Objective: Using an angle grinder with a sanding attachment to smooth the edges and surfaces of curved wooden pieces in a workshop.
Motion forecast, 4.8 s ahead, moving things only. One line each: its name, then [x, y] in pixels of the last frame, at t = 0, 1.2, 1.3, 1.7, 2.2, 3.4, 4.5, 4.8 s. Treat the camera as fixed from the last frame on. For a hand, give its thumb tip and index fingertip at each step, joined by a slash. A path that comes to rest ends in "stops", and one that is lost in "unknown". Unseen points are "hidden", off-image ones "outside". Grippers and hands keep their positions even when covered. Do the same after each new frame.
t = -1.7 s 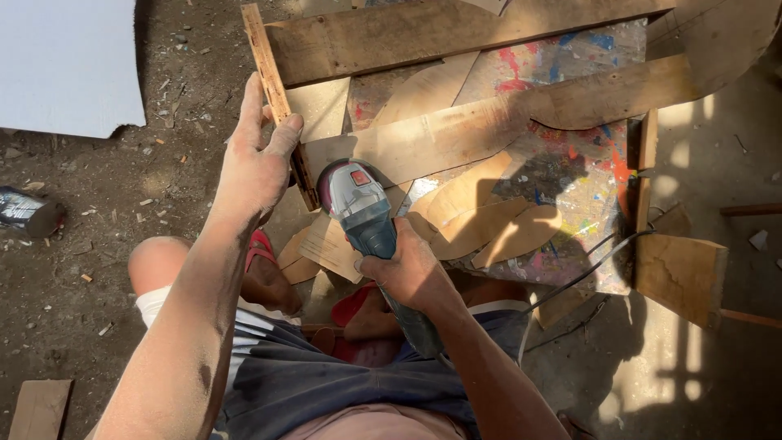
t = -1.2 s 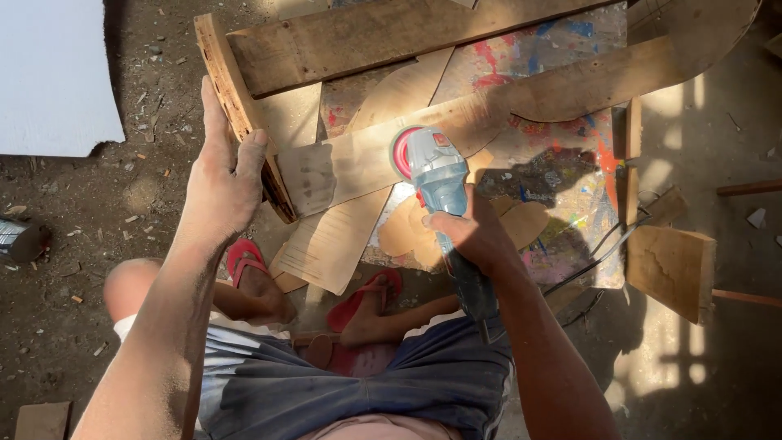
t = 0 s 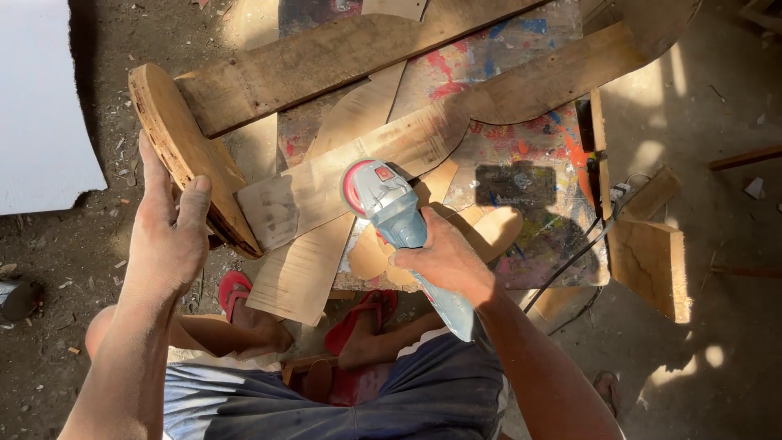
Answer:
angle grinder with pink sanding disc: [403, 230] [379, 201] [424, 174] [497, 143] [489, 119] [488, 171] [483, 148] [534, 125]
wooden frame with rounded ends: [415, 92] [392, 90] [393, 88] [406, 87] [409, 81] [404, 89] [409, 81] [415, 62]
left hand: [198, 177]/[142, 125] [201, 175]/[144, 131] [204, 177]/[147, 132] [198, 181]/[141, 130] [200, 181]/[145, 133] [199, 181]/[143, 128] [202, 177]/[148, 128] [206, 192]/[148, 146]
right hand: [400, 251]/[408, 233] [364, 225]/[377, 199] [407, 197]/[419, 176] [471, 151]/[482, 155] [464, 130]/[483, 135] [472, 193]/[475, 188] [460, 165]/[467, 160] [509, 134]/[534, 120]

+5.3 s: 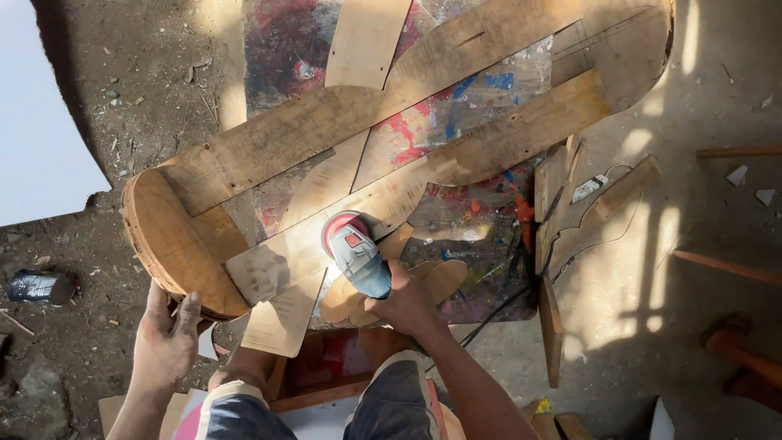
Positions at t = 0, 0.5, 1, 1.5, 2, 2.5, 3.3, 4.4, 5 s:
angle grinder with pink sanding disc: [367, 269] [449, 213] [302, 211] [226, 195] [225, 203] [220, 194] [218, 192] [348, 212] [354, 201]
wooden frame with rounded ends: [397, 147] [403, 142] [362, 132] [368, 139] [316, 130] [326, 139] [327, 140] [348, 129] [332, 127]
left hand: [194, 290]/[181, 272] [195, 254]/[182, 247] [190, 270]/[175, 252] [167, 282]/[159, 274] [182, 269]/[152, 228] [192, 270]/[160, 228] [183, 259]/[154, 221] stops
right hand: [371, 297]/[385, 259] [434, 237]/[444, 218] [296, 242]/[316, 217] [189, 249]/[223, 220] [221, 231]/[245, 207] [214, 219]/[238, 193] [217, 216]/[237, 191] [328, 242]/[354, 218] [336, 225]/[365, 208]

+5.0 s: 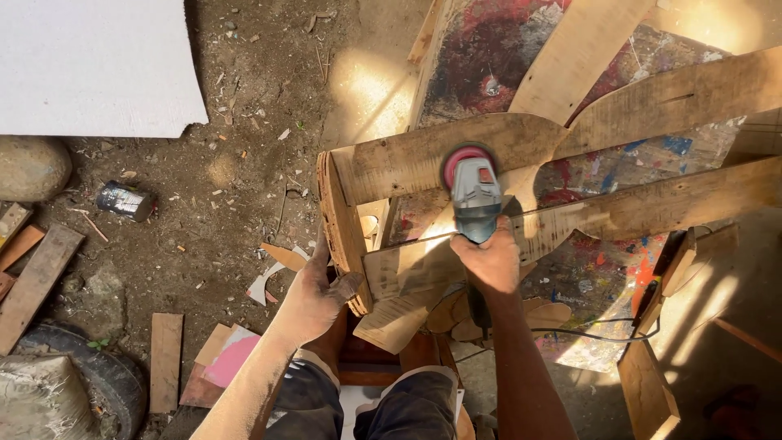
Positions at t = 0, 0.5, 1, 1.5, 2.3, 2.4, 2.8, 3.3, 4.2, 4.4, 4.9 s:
angle grinder with pink sanding disc: [477, 218] [423, 189] [417, 192] [397, 193] [535, 182] [534, 173] [482, 182] [489, 173] [431, 197] [472, 187] [525, 194]
wooden frame with rounded ends: [556, 181] [556, 181] [549, 176] [550, 178] [585, 186] [587, 184] [582, 186] [578, 190] [575, 184] [575, 181] [577, 189]
left hand: [373, 272]/[333, 219] [366, 277]/[327, 222] [358, 285]/[328, 228] [348, 291]/[325, 229] [357, 277]/[348, 227] [356, 278]/[351, 234] [355, 276]/[349, 233] [354, 277]/[346, 224] [352, 275]/[343, 224] [367, 280]/[328, 226] [358, 277]/[343, 226]
right hand: [454, 237]/[483, 225] [401, 214]/[426, 195] [398, 212]/[423, 193] [382, 215]/[406, 195] [510, 190]/[527, 185] [507, 180]/[522, 179] [464, 205]/[476, 193] [469, 195]/[483, 180] [419, 224]/[433, 204] [453, 205]/[473, 193] [504, 207]/[518, 198]

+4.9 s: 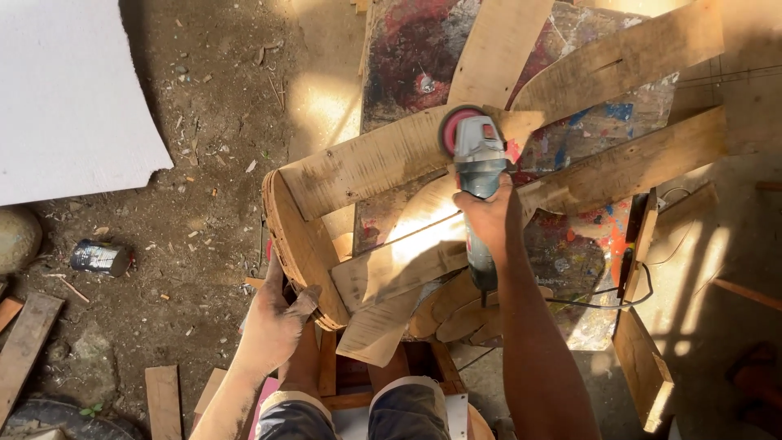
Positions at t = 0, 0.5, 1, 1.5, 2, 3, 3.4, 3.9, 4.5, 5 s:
angle grinder with pink sanding disc: [480, 181] [434, 217] [541, 178] [508, 182] [371, 230] [368, 234] [356, 193] [369, 208] [383, 208] [454, 176]
wooden frame with rounded ends: [519, 165] [519, 164] [521, 167] [520, 164] [511, 164] [499, 164] [492, 167] [500, 161] [507, 157] [524, 155]
left hand: [316, 287]/[298, 239] [316, 286]/[305, 238] [313, 286]/[304, 248] [313, 288]/[306, 251] [324, 284]/[290, 233] [317, 295]/[283, 248] [320, 296]/[288, 247] [315, 291]/[282, 243] [320, 292]/[284, 241] [312, 284]/[297, 243]
right hand: [461, 197]/[475, 186] [425, 242]/[441, 227] [522, 191]/[528, 180] [489, 201]/[501, 189] [369, 256]/[388, 237] [358, 267]/[379, 249] [346, 218]/[368, 197] [354, 235]/[377, 217] [369, 239]/[388, 225] [439, 200]/[451, 186]

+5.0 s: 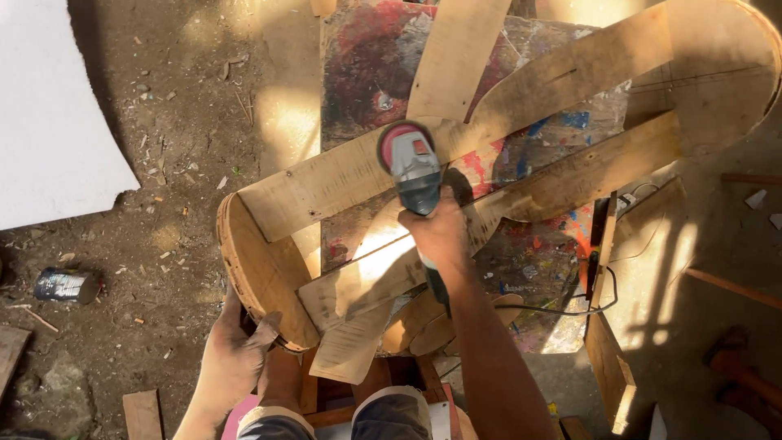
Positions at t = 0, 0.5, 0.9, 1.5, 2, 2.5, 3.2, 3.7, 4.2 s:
angle grinder with pink sanding disc: [419, 192] [458, 171] [535, 159] [547, 163] [495, 175] [358, 212] [391, 201] [367, 230] [524, 150]
left hand: [275, 313]/[261, 269] [277, 310]/[259, 269] [278, 315]/[256, 271] [279, 310]/[257, 273] [279, 306]/[259, 266] [277, 315]/[261, 274] [278, 308]/[259, 262] [280, 311]/[265, 275] [273, 308]/[242, 268]
right hand: [405, 216]/[417, 202] [444, 199]/[459, 185] [515, 172]/[524, 160] [526, 170]/[549, 153] [473, 196]/[491, 177] [358, 242]/[373, 222] [383, 232]/[397, 203] [364, 257]/[397, 223] [506, 166]/[523, 141]

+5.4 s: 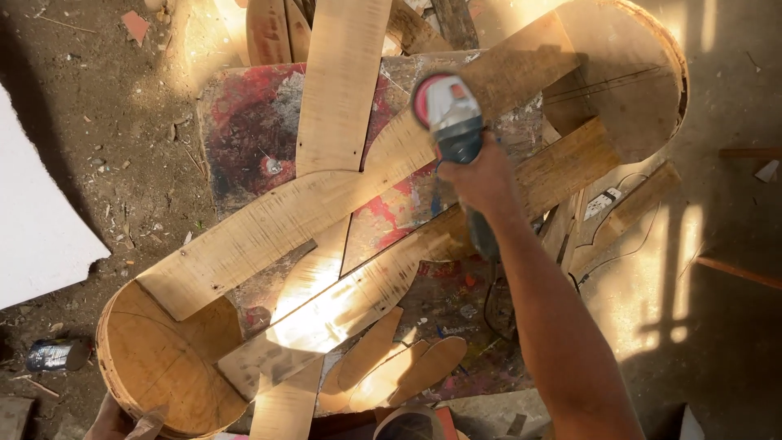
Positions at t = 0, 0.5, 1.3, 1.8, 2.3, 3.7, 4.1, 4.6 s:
angle grinder with pink sanding disc: [459, 142] [427, 153] [461, 153] [422, 189] [487, 167] [400, 226] [495, 146] [514, 132]
right hand: [438, 176]/[458, 153] [415, 182]/[441, 156] [437, 182]/[463, 163] [418, 215]/[445, 185] [462, 199]/[483, 180] [390, 251]/[424, 218] [468, 169]/[495, 152] [489, 150]/[504, 131]

